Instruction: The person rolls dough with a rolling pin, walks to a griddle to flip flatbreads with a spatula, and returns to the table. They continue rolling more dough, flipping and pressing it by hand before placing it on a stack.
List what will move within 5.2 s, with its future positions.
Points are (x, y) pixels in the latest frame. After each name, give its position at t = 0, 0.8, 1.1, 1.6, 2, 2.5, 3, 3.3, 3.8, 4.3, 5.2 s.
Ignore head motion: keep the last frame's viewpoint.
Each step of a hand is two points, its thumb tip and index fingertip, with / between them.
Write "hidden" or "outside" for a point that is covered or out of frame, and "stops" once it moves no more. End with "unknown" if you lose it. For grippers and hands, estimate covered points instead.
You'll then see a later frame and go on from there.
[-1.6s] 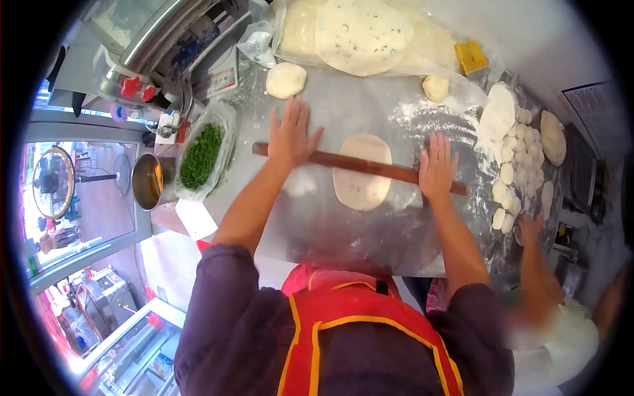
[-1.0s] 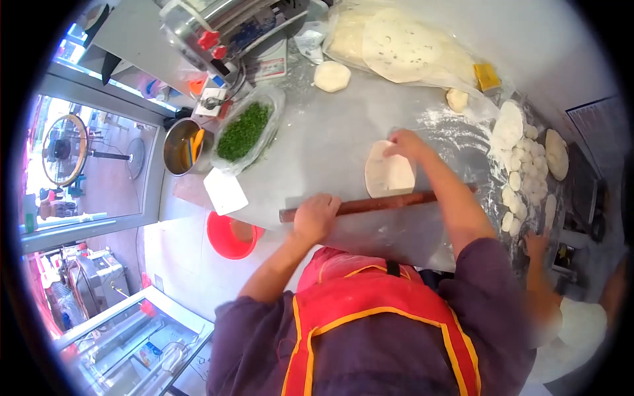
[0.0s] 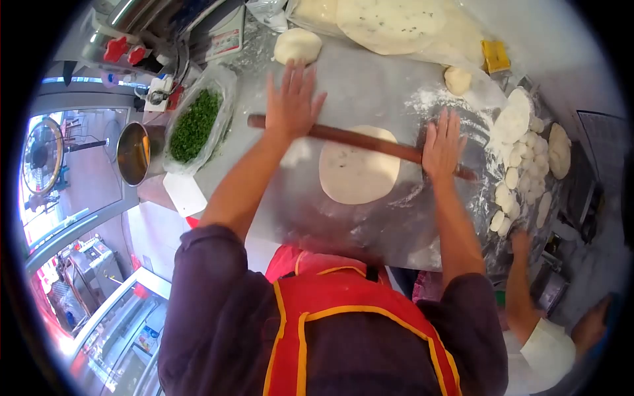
long wooden rolling pin: (363, 142) (346, 197) (352, 185) (347, 197) (337, 227) (342, 210) (368, 139) (358, 178) (348, 206) (365, 157) (351, 166)
herb-speckled dough round: (360, 165) (360, 165) (360, 165) (360, 165) (346, 167) (364, 164) stops
left hand: (319, 95)/(311, 67) (298, 184)/(287, 154) (305, 162)/(295, 130) (288, 193)/(287, 168) (281, 235)/(280, 228) (285, 219)/(283, 205) (333, 88)/(325, 58) (308, 167)/(299, 136) (297, 200)/(288, 174) (316, 142)/(308, 114) (281, 180)/(276, 170)
right hand: (430, 127)/(445, 110) (408, 206)/(423, 189) (414, 190)/(430, 171) (397, 207)/(413, 186) (332, 147)/(335, 136) (395, 200)/(402, 188) (448, 133)/(462, 118) (421, 201)/(436, 184) (407, 230)/(422, 214) (427, 173)/(442, 156) (422, 174)/(432, 158)

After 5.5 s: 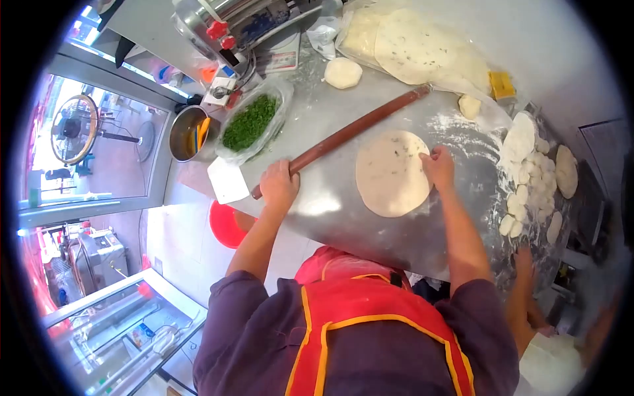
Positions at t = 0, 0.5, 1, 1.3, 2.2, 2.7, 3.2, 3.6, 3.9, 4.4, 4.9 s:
long wooden rolling pin: (342, 136) (346, 134) (346, 134) (340, 138) (332, 203) (324, 187) (359, 227) (377, 217) (418, 198) (403, 207) (377, 215)
herb-speckled dough round: (394, 173) (424, 188) (397, 190) (397, 190) (392, 171) stops
left hand: (295, 173)/(289, 162) (406, 207)/(406, 180) (367, 208)/(370, 179) (309, 170)/(300, 159) (289, 232)/(287, 213) (279, 222)/(276, 203) (304, 258)/(300, 246) (330, 205)/(331, 188) (434, 176)/(437, 150) (389, 184)/(393, 157) (357, 190)/(367, 164)
right hand: (422, 156)/(434, 150) (458, 186)/(459, 187) (429, 200)/(440, 187) (392, 199)/(402, 175) (373, 174)/(374, 152) (360, 153)/(360, 129) (392, 208)/(394, 184) (432, 257)/(439, 243) (431, 278)/(443, 269) (415, 283)/(425, 276) (394, 286)/(403, 284)

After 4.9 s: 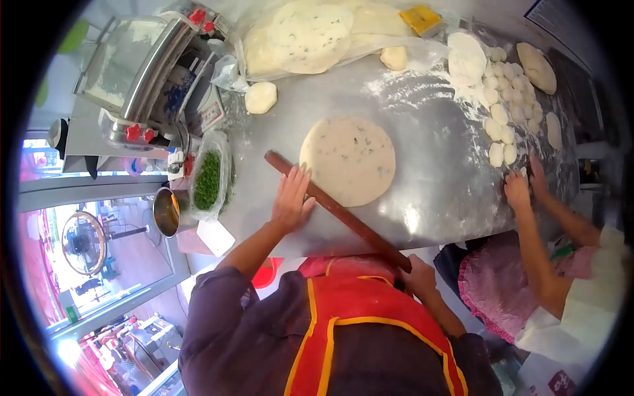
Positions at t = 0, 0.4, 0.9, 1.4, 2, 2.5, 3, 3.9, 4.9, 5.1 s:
long wooden rolling pin: (339, 212) (408, 175) (348, 185) (249, 181) (260, 120) (260, 120) (260, 120) (260, 120) (238, 168) (240, 172)
herb-speckled dough round: (348, 161) (348, 161) (348, 161) (352, 161) (275, 193) (308, 36) stops
plain dough piece: (261, 98) (261, 98) (261, 98) (261, 98) (261, 98) (261, 98) (261, 99) (362, 126) (405, 153) (401, 103)
left hand: (315, 197)/(310, 170) (421, 145)/(418, 121) (308, 212)/(297, 205) (254, 216)/(243, 212) (286, 163)/(278, 159) (273, 59)/(256, 57) (264, 88)/(254, 94) (362, 136)/(358, 115) (254, 199)/(237, 190) (254, 202)/(241, 193)
right hand: (399, 269)/(409, 264) (435, 257)/(444, 254) (422, 170)/(419, 151) (383, 144)/(391, 138) (346, 180)/(345, 169) (424, 87)/(442, 79) (381, 140)/(382, 118) (362, 127)/(366, 109) (394, 162)/(391, 141) (381, 116)/(384, 94)

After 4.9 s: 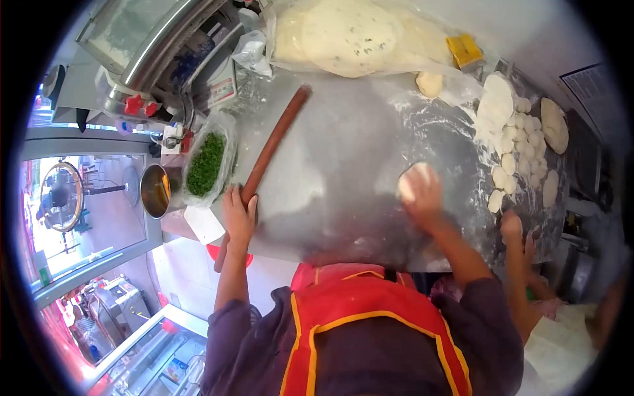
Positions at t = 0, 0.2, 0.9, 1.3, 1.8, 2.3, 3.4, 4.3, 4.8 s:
long wooden rolling pin: (256, 176) (256, 179) (252, 191) (251, 194) (250, 197) (248, 196) (288, 193) (319, 178) (339, 212)
plain dough piece: (417, 184) (426, 133) (380, 157) (380, 157) (380, 157) (380, 157) (380, 157) (368, 152) (358, 170)
left hand: (254, 196)/(238, 183) (254, 198)/(241, 187) (251, 195)/(243, 187) (250, 196)/(243, 189) (251, 197)/(244, 191) (250, 197)/(242, 192) (272, 209)/(264, 200) (289, 212)/(282, 201) (319, 215)/(317, 202)
right hand: (404, 190)/(409, 170) (404, 141)/(413, 121) (421, 307)/(421, 309) (431, 267)/(431, 266) (431, 254)/(430, 251) (428, 247)/(428, 241) (406, 309)/(407, 304) (371, 156)/(383, 134) (416, 203)/(416, 184)

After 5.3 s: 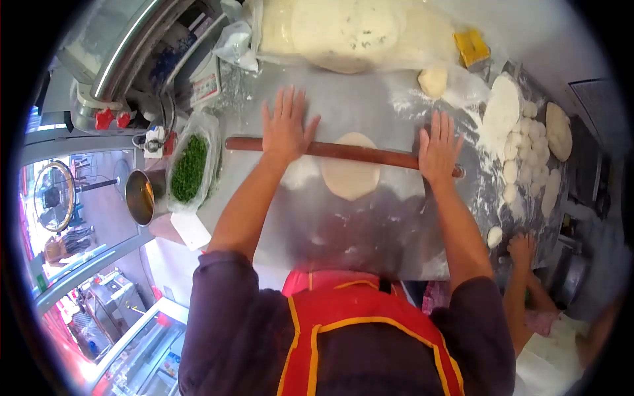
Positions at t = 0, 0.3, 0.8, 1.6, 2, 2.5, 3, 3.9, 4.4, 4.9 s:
long wooden rolling pin: (345, 151) (343, 175) (342, 223) (350, 170) (348, 192) (293, 194) (244, 177) stops
plain dough piece: (351, 166) (351, 166) (343, 176) (355, 180) (355, 180) (355, 180) (352, 188) (288, 185) (360, 178) (388, 151)
left hand: (313, 118)/(298, 90) (306, 172)/(295, 145) (301, 248)/(302, 236) (315, 149)/(304, 121) (313, 197)/(302, 170) (261, 252)/(253, 246) (297, 208)/(286, 186) (278, 192)/(274, 183) (360, 174)/(358, 157) (390, 163)/(380, 136)
right hand: (423, 133)/(437, 112) (412, 183)/(423, 160) (313, 181)/(314, 168) (414, 149)/(425, 128) (403, 196)/(417, 173) (399, 166)/(408, 146) (356, 191)/(356, 178) (398, 199)/(405, 174) (401, 174)/(404, 159) (393, 158)/(404, 134)

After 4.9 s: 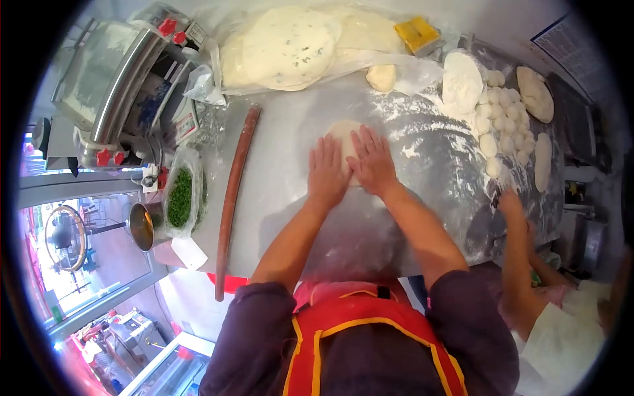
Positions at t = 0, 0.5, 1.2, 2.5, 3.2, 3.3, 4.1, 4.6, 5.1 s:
long wooden rolling pin: (231, 198) (231, 198) (231, 198) (283, 210) (285, 225) (286, 223) (253, 189) (238, 172) (238, 172)
plain dough piece: (348, 151) (349, 153) (328, 196) (304, 182) (304, 182) (304, 182) (323, 181) (325, 188) (346, 143)
left hand: (351, 162)/(336, 139) (335, 145)/(325, 133) (297, 219)/(305, 209) (253, 249)/(246, 232) (262, 259)/(252, 242) (265, 261)/(255, 244) (237, 232)/(229, 225) (305, 172)/(310, 152) (320, 145)/(319, 132)
right hand: (352, 156)/(357, 131) (367, 155)/(374, 143) (353, 199)/(351, 186) (299, 169)/(293, 146) (315, 191)/(310, 165) (313, 189)/(308, 163) (346, 178)/(359, 172) (347, 183)/(346, 176) (368, 135)/(361, 126)

